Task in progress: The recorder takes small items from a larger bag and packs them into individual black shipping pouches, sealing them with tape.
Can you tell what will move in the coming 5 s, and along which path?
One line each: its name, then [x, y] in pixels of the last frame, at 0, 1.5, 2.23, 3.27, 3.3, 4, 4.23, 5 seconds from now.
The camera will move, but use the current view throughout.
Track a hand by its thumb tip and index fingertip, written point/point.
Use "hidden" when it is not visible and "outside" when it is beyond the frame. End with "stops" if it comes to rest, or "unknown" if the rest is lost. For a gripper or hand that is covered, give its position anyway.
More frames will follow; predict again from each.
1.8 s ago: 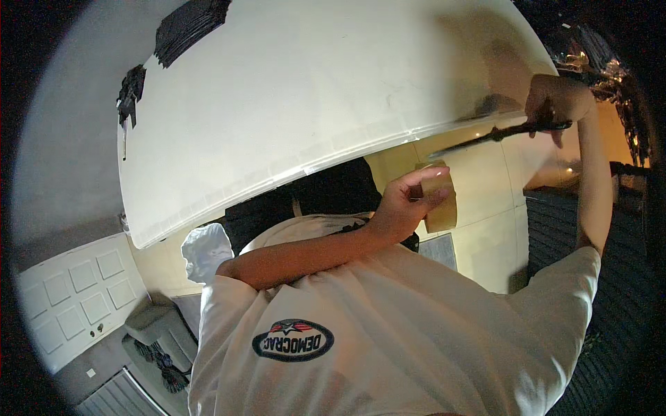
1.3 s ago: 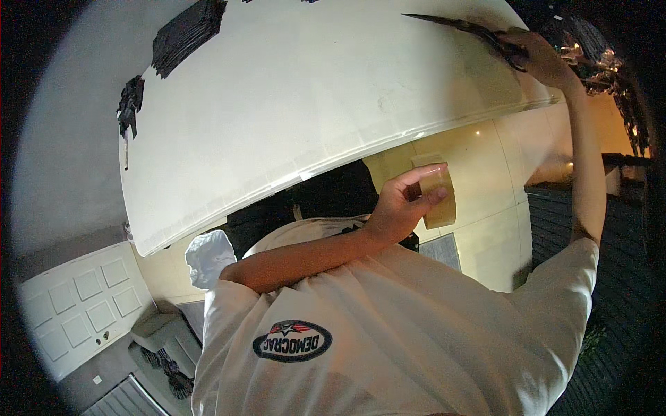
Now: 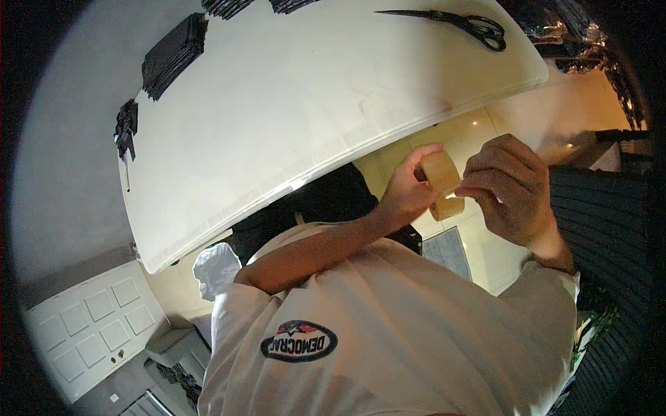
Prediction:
black scissors: [447, 18] [447, 18] [447, 18] [451, 39] [449, 38] [526, 121] [509, 113] [492, 115]
roll of clear packing tape: [443, 184] [457, 188] [458, 193] [457, 192] [456, 191] [450, 176] [451, 178] [454, 182]
left hand: [457, 194]/[444, 150] [453, 179]/[442, 143] [460, 192]/[449, 155] [457, 193]/[447, 152] [457, 193]/[446, 152] [451, 177]/[441, 136] [453, 180]/[441, 138] [458, 186]/[449, 142]
right hand: [470, 179]/[472, 176] [429, 117]/[444, 112] [419, 124]/[448, 108] [491, 53]/[480, 40] [493, 55]/[484, 43] [580, 149]/[559, 130] [573, 137]/[548, 124] [539, 122]/[527, 115]

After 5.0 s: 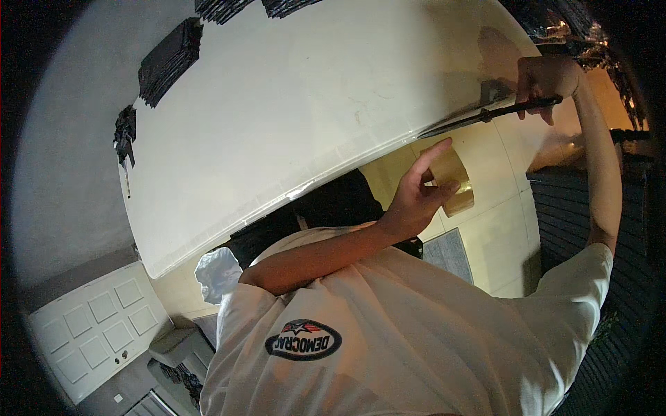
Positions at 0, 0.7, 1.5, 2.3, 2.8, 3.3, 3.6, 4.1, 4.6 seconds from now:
black scissors: [490, 114] [475, 37] [434, 17] stops
roll of clear packing tape: [453, 182] [447, 198] [453, 192] [468, 180] [471, 178] stops
left hand: [457, 185]/[448, 142] [454, 214]/[450, 168] [461, 215]/[452, 161] [473, 180]/[454, 137] [472, 176]/[453, 132] stops
right hand: [538, 121]/[526, 114] [520, 54]/[506, 42] [454, 156]/[458, 149] [447, 108]/[450, 99] [443, 103]/[451, 97] [440, 105]/[450, 97] [439, 105]/[451, 94] [432, 104]/[450, 85] [473, 34]/[455, 17]

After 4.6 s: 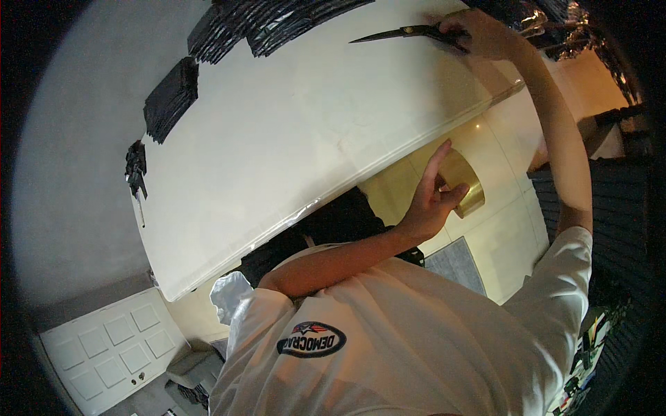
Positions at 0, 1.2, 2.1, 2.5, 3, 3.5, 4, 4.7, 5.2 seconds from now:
black scissors: [418, 31] [515, 108] [485, 114] [488, 84] [435, 33] stops
roll of clear packing tape: [462, 184] [462, 184] [463, 185] [449, 217] [443, 211] [449, 207] [481, 188] [485, 176] [484, 175]
left hand: [466, 189]/[446, 143] [464, 185]/[454, 147] [466, 188]/[451, 145] [455, 227]/[453, 180] [450, 230]/[449, 179] [457, 228]/[453, 179] [491, 193]/[479, 149] [482, 166]/[467, 130] [481, 164]/[466, 129]
right hand: [462, 45]/[443, 29] [557, 114]/[543, 111] [527, 106]/[521, 103] [532, 92]/[521, 91] [477, 40]/[462, 22] [452, 173]/[458, 168] [474, 115]/[479, 109] [456, 102]/[465, 97] [453, 104]/[464, 96]

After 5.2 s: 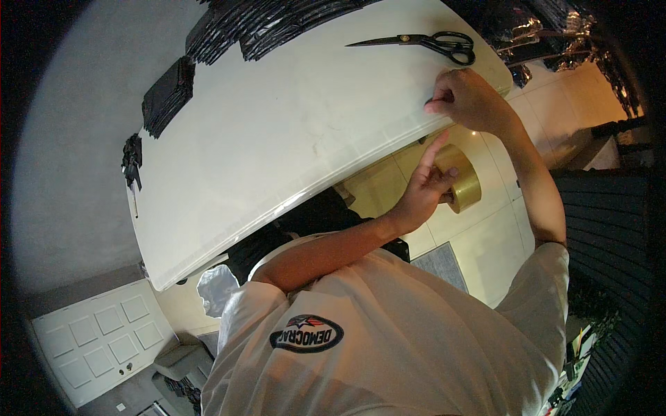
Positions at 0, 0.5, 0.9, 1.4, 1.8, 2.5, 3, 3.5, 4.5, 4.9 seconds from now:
black scissors: [414, 40] [414, 40] [414, 40] [414, 41] [500, 88] [492, 112] [486, 115] [469, 42] [445, 33] [445, 33]
roll of clear packing tape: [460, 180] [458, 179] [458, 178] [460, 179] [459, 178] [459, 178] [460, 180] [409, 231] [162, 217] [158, 217]
left hand: [456, 169]/[445, 134] [453, 172]/[444, 137] [455, 171]/[446, 135] [457, 173]/[449, 137] [458, 172]/[450, 137] [458, 173]/[450, 137] [457, 173]/[451, 138] [412, 250]/[422, 191] [173, 224]/[152, 199] [171, 228]/[153, 203]
right hand: [433, 109]/[444, 102] [426, 118]/[447, 99] [425, 88]/[443, 84] [464, 57]/[446, 41] [536, 94]/[527, 87] [530, 116]/[525, 114] [525, 110]/[523, 108] [518, 58]/[506, 44] [153, 165]/[142, 165] [144, 207]/[145, 201]

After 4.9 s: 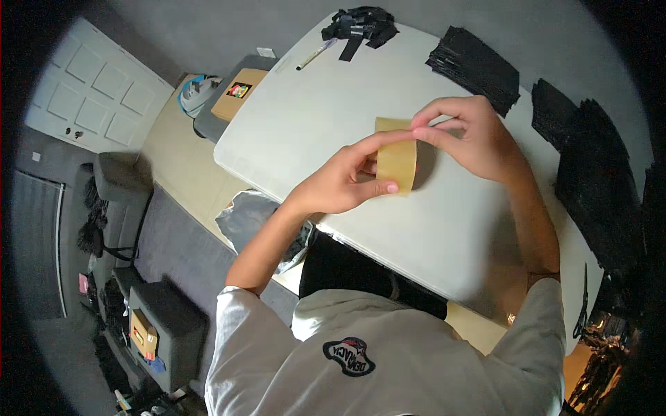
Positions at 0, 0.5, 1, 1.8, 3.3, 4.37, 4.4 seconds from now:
roll of clear packing tape: [395, 156] [403, 159] [402, 162] [398, 160] [580, 300] [584, 288] [584, 288]
left hand: [397, 190]/[411, 136] [400, 190]/[393, 128] [393, 166]/[378, 124] [388, 181]/[374, 129] [472, 226]/[498, 219] [297, 182]/[324, 173] [300, 181]/[326, 171]
right hand: [418, 135]/[416, 125] [416, 132]/[419, 127] [403, 136]/[403, 132] [405, 157]/[423, 160] [558, 311]/[575, 310] [546, 225]/[551, 207] [529, 203]/[532, 184]

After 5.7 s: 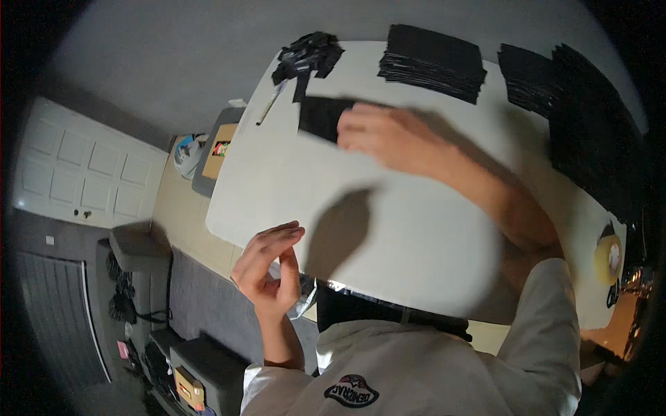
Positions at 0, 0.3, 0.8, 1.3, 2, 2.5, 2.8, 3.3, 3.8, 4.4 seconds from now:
black shipping pouch: [335, 120] [342, 183] [341, 193] [339, 185] [339, 185] [339, 185] [339, 185] [339, 185] [352, 184] [343, 178]
camouflage item in clear wrapper: hidden hidden hidden hidden hidden hidden hidden [275, 314] [443, 160] [435, 164]
left hand: [287, 248]/[296, 235] [271, 273]/[279, 256] [347, 147]/[357, 128] [254, 152]/[261, 104] [329, 253]/[330, 257] [325, 259]/[328, 264] [296, 260]/[297, 263] [256, 314]/[257, 301] [340, 167]/[358, 148] [343, 174]/[339, 142]
right hand: [358, 147]/[350, 147] [381, 156]/[382, 162] [347, 206]/[351, 159] [361, 204]/[344, 152] [349, 202]/[331, 155] [351, 208]/[330, 165] [342, 212]/[320, 172] [307, 293]/[273, 249] [446, 139]/[442, 126] [413, 174]/[413, 138]

